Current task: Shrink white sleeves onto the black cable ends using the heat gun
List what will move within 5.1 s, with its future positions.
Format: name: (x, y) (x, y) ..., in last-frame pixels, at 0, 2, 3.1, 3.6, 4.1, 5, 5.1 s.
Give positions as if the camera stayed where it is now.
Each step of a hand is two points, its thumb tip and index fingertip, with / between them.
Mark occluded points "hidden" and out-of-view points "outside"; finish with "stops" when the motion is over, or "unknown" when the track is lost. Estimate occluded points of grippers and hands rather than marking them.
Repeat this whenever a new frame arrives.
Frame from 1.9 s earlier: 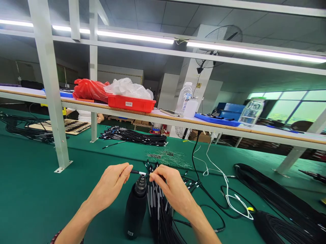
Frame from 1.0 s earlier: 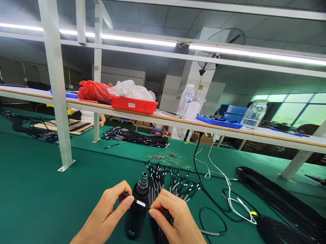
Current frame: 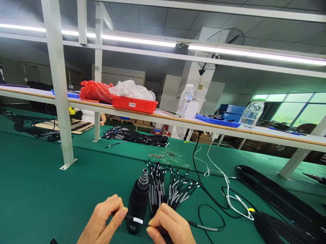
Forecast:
black cable with white sleeve: hidden hidden hidden (132, 238) (138, 226) (146, 201) (145, 200)
right hand: (149, 222)/(151, 232) (161, 221)/(158, 209) (177, 198)/(176, 195) outside/(130, 236) (157, 225)/(157, 234) (153, 198)/(158, 205) (152, 198)/(157, 203)

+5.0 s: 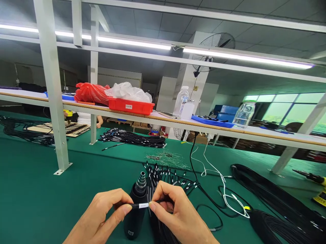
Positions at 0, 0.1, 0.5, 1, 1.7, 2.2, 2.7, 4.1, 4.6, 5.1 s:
black cable with white sleeve: (144, 205) (143, 204) (144, 190) (145, 175) stops
left hand: (132, 203)/(131, 213) (131, 204)/(130, 213) (133, 187)/(134, 192) (137, 170)/(134, 177) (138, 168)/(134, 173) (135, 162)/(130, 178) (137, 164)/(127, 177) (137, 165)/(128, 177) (137, 166)/(132, 173) (135, 162)/(127, 178)
right hand: (150, 202)/(156, 209) (150, 202)/(154, 207) (152, 188)/(155, 197) (150, 173)/(155, 177) (149, 172)/(154, 174) (152, 172)/(152, 178) (152, 171)/(152, 180) (153, 171)/(152, 179) (153, 171)/(152, 177) (152, 171)/(151, 181)

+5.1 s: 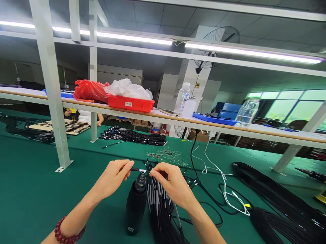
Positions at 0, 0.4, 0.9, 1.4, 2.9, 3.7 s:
left hand: (134, 160)/(126, 176) (136, 163)/(130, 170) (136, 161)/(126, 178) (135, 161)/(126, 178) (135, 161)/(127, 174) (135, 163)/(127, 176)

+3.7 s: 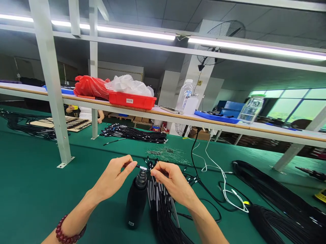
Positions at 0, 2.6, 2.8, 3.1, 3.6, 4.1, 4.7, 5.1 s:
black cable with white sleeve: hidden hidden (139, 231) (139, 217) (139, 205) (146, 179) (145, 166) (144, 166)
right hand: (151, 168)/(154, 179) (189, 223)/(179, 207) outside/(136, 208) (148, 218)/(147, 221) (151, 201)/(154, 213) (152, 175)/(159, 183) (150, 164)/(157, 169) (149, 165)/(155, 169)

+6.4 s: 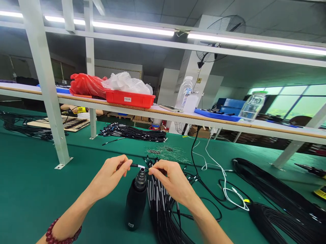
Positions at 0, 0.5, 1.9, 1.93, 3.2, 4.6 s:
left hand: (133, 159)/(126, 173) (135, 162)/(127, 173) (135, 165)/(136, 168) stops

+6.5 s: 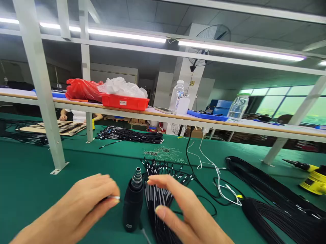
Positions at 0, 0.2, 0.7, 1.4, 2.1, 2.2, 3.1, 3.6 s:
black cable with white sleeve: (119, 199) (137, 186) (139, 173) (139, 167) stops
left hand: (121, 197)/(119, 203) (136, 185)/(134, 194) (131, 168)/(117, 181) (133, 162)/(122, 173) (131, 160)/(122, 174) (131, 161)/(122, 176) (130, 159)/(120, 176) (130, 161)/(124, 173)
right hand: (157, 205)/(150, 182) (148, 193)/(143, 194) (147, 169)/(153, 177) (144, 165)/(150, 169) (147, 166)/(147, 175) stops

